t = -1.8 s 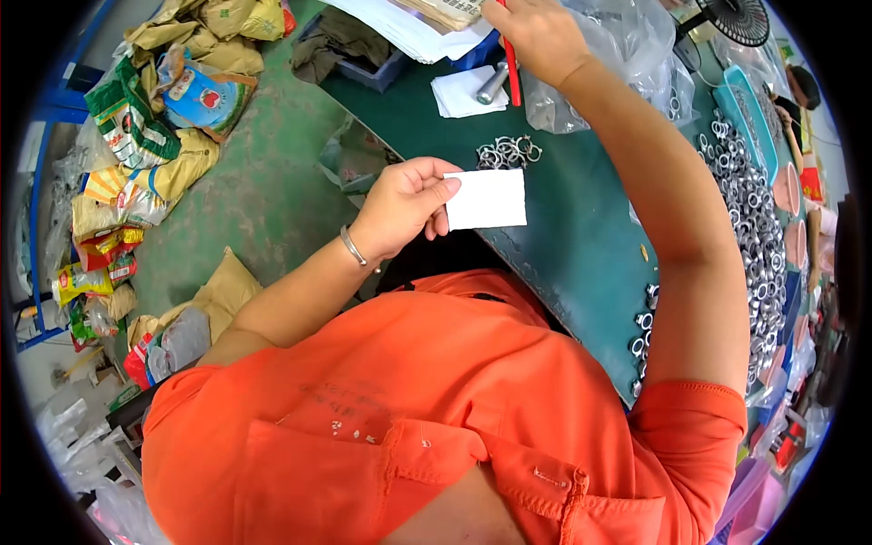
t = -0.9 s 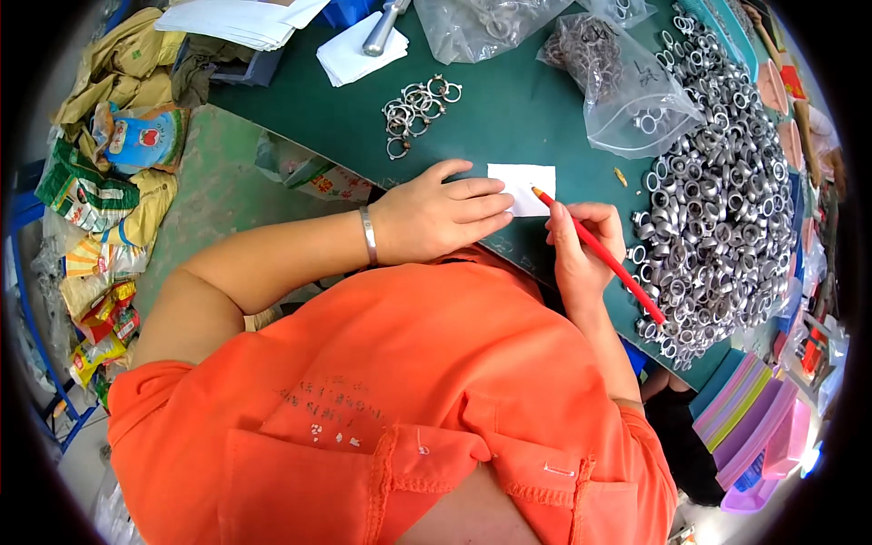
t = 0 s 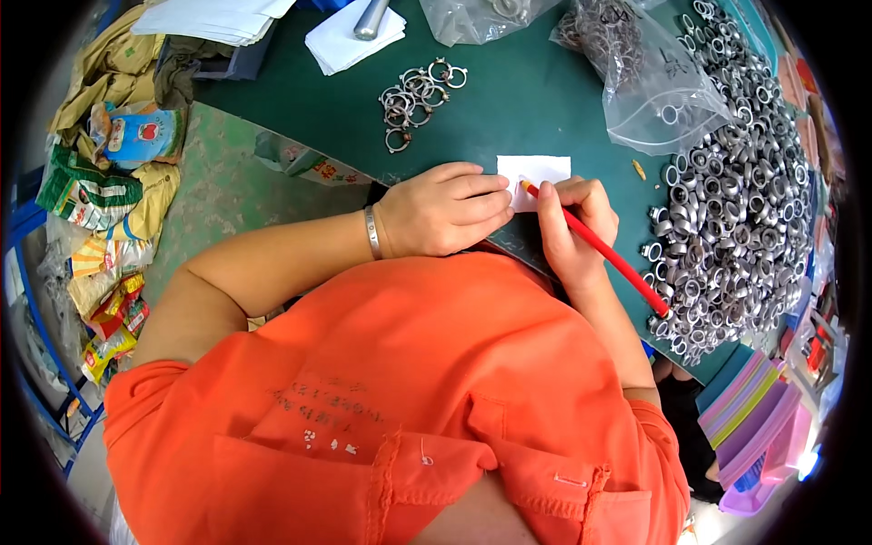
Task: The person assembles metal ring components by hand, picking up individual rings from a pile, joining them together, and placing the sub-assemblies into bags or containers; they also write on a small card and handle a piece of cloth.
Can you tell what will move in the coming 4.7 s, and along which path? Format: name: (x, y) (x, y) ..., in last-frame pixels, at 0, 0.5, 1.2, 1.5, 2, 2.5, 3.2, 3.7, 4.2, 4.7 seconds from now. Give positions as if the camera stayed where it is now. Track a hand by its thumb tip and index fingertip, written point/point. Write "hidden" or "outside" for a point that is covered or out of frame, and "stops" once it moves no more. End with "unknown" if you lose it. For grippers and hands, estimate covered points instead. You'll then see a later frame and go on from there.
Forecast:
small white paper card: (533, 181) (532, 181) (517, 171) (556, 185) (556, 185) (556, 185) (554, 199) (583, 183) hidden hidden
red pencil: (595, 245) (593, 251) (545, 220) (319, 103) outside (431, 3) (472, 58) (479, 72) stops
bunch of thin metal rings: (417, 99) (417, 99) (417, 99) (401, 105) (551, 112) (672, 144) hidden hidden hidden hidden
clear zip bag of thin rings: (638, 75) (638, 75) (638, 75) (638, 75) (638, 75) (638, 75) (638, 75) (638, 75) (655, 31) (639, 13)
left hand: (482, 222)/(508, 210) (480, 222)/(507, 210) (509, 212)/(512, 180) (323, 64)/(358, 62) outside (390, 45)/outside (500, 69)/(530, 54) (544, 182)/(557, 159) (679, 16)/(682, 7) outside
right hand: (540, 188)/(557, 207) (542, 185)/(557, 206) (518, 170)/(524, 130) (406, 135)/(407, 61) (436, 101)/(443, 94) (682, 92)/(679, 98) (579, 195)/(587, 162) (599, 180)/(601, 179) (698, 51)/(690, 43) (716, 34)/(729, 27)

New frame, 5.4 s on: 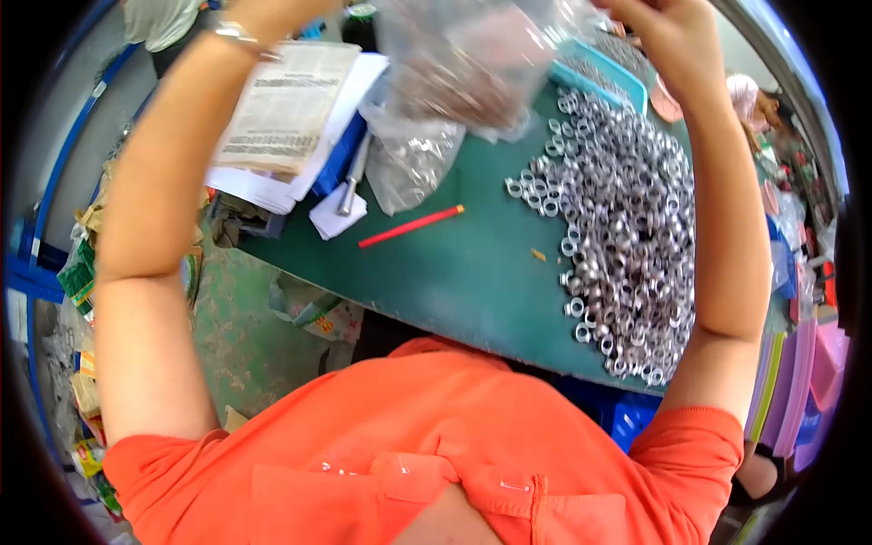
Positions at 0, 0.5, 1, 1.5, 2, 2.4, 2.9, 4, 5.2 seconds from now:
red pencil: (411, 226) (411, 226) (411, 226) (411, 226) (411, 226) (385, 250) (343, 186) (333, 183) (333, 183)
clear zip bag of thin rings: (470, 61) (192, 112) (99, 172) (121, 145) hidden hidden hidden hidden hidden
gray plastic tray: (252, 218) (252, 218) (252, 218) (252, 218) (252, 218) (252, 218) (252, 231) (402, 287) (405, 351)
olive-brown cloth: (232, 218) (232, 218) (232, 218) (232, 218) (232, 218) (232, 218) (232, 218) (439, 228) (408, 314)
right hand: outside (532, 246)/(527, 234) (482, 246)/(481, 238) (485, 230)/(487, 224) (499, 254)/(488, 246) (393, 255)/(390, 249) (350, 199)/(345, 195) (477, 198)/(476, 178) (446, 309)/(417, 279)

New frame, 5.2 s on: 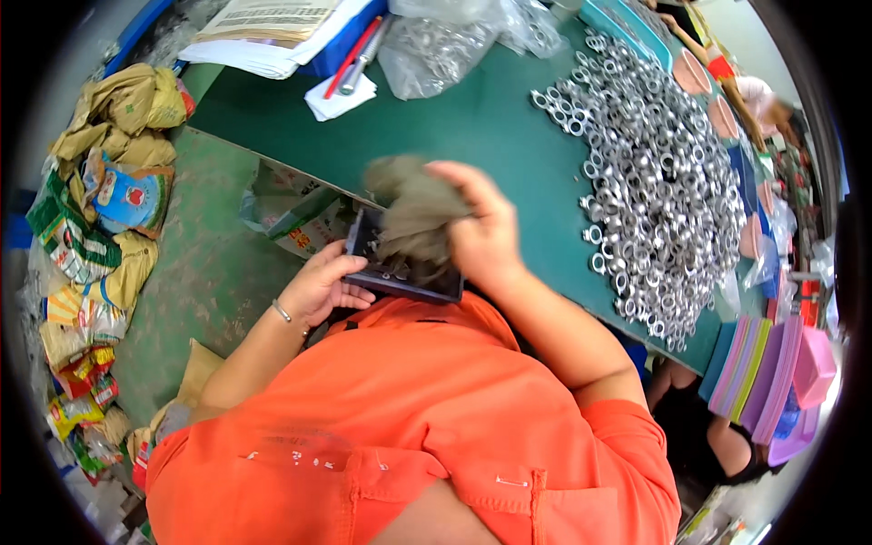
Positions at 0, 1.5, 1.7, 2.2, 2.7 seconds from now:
gray plastic tray: (403, 262) (417, 266) (420, 265) (415, 263) (407, 290)
olive-brown cloth: (416, 215) (514, 161) (448, 177) (500, 80) (357, 249)
right hand: (466, 212)/(440, 169) (543, 180)/(532, 149) (487, 207)/(469, 179) (498, 86)/(492, 70) (380, 254)/(355, 251)

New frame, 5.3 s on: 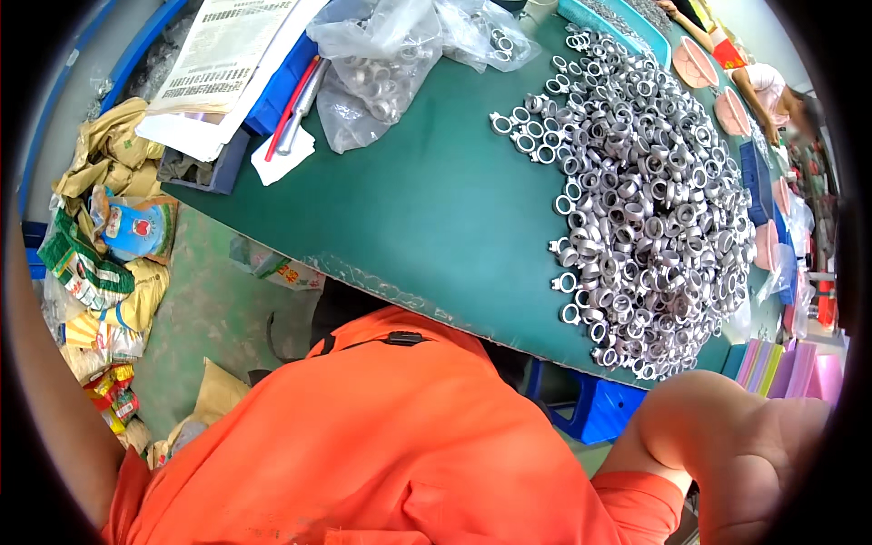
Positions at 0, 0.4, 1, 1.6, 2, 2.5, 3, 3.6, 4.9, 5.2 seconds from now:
woven sack of dark metal parts: (277, 264) (277, 264) (274, 258) (272, 251) (297, 238) (277, 251) (275, 263) (265, 260) (273, 266) (273, 266)
small cluster of silver ring castings: hidden hidden (479, 178) (451, 213) stops
left hand: (402, 329)/(398, 307) (384, 305)/(377, 285) (367, 277)/(365, 259) (270, 285)/(262, 264) (331, 294)/(333, 289) (270, 222)/(260, 230) (275, 315)/(273, 326) (262, 290)/(261, 312) unknown

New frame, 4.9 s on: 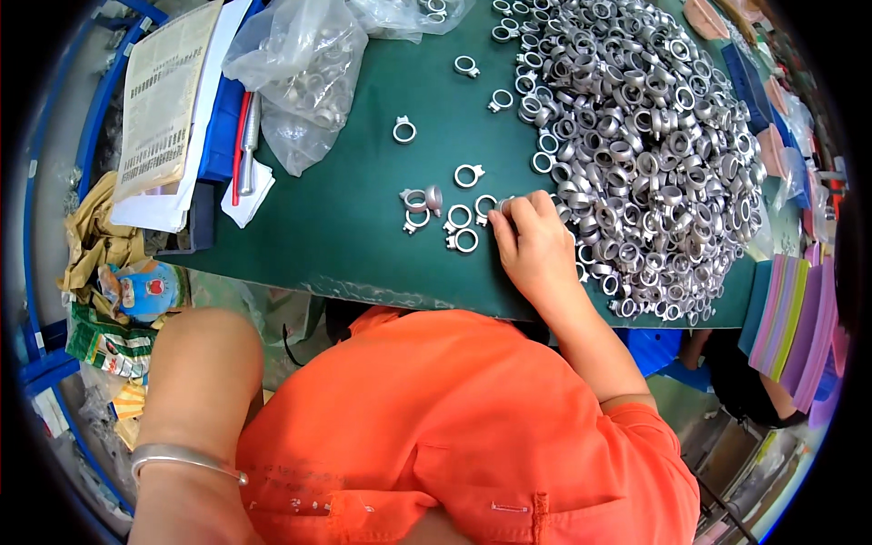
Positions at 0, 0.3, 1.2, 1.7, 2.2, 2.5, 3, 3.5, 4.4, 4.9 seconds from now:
silver ring casting: (507, 207) (502, 226) (488, 239) (483, 241) (444, 261) hidden hidden hidden hidden hidden
silver ring casting: (486, 207) (486, 207) (486, 207) (486, 207) (486, 207) (488, 207) (471, 243) (471, 238) (441, 257) hidden
right hand: (492, 215)/(514, 217) (505, 246)/(505, 233) (494, 255)/(507, 240) (490, 257)/(497, 234) (507, 247)/(501, 238) (493, 223)/(494, 209) (473, 255)/(480, 212) (478, 260)/(495, 210) (460, 276)/(456, 257) (482, 198)/(484, 189)

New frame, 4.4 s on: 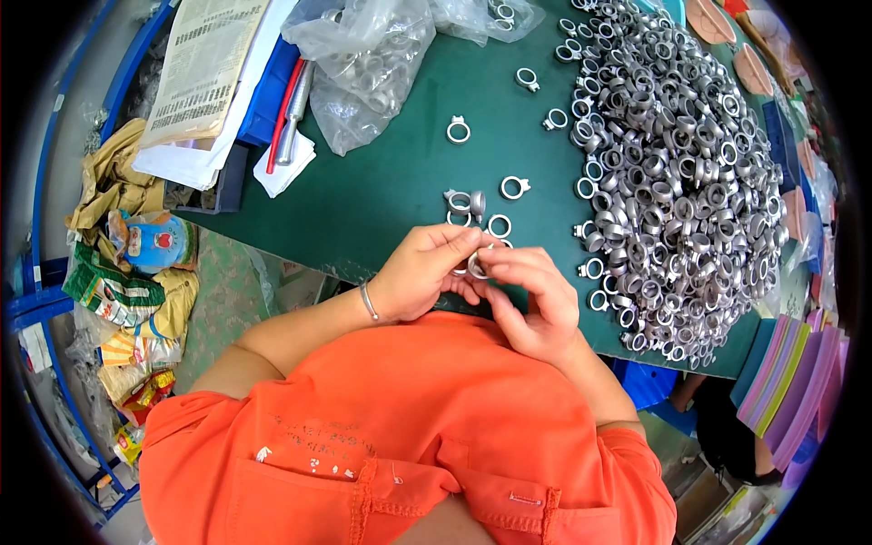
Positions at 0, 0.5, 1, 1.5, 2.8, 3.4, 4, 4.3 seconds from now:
silver ring casting: (512, 188) (520, 197) (502, 240) (525, 251) hidden hidden hidden hidden
silver ring casting: (501, 251) (501, 251) (501, 251) (501, 251) (496, 268) (499, 271) (514, 265) (514, 263)
left hand: (472, 228)/(498, 243) (467, 229)/(471, 239) (492, 255)/(495, 248) (485, 253)/(491, 258) (446, 292)/(459, 262) (491, 277)/(497, 262) (486, 266)/(491, 254) (484, 259)/(490, 255)
right hand: (494, 286)/(497, 267) (524, 212)/(527, 204) (520, 243)/(519, 231) (530, 272)/(549, 228) (489, 281)/(511, 254) (510, 281)/(510, 272) (509, 284)/(544, 269) (509, 285)/(547, 263)

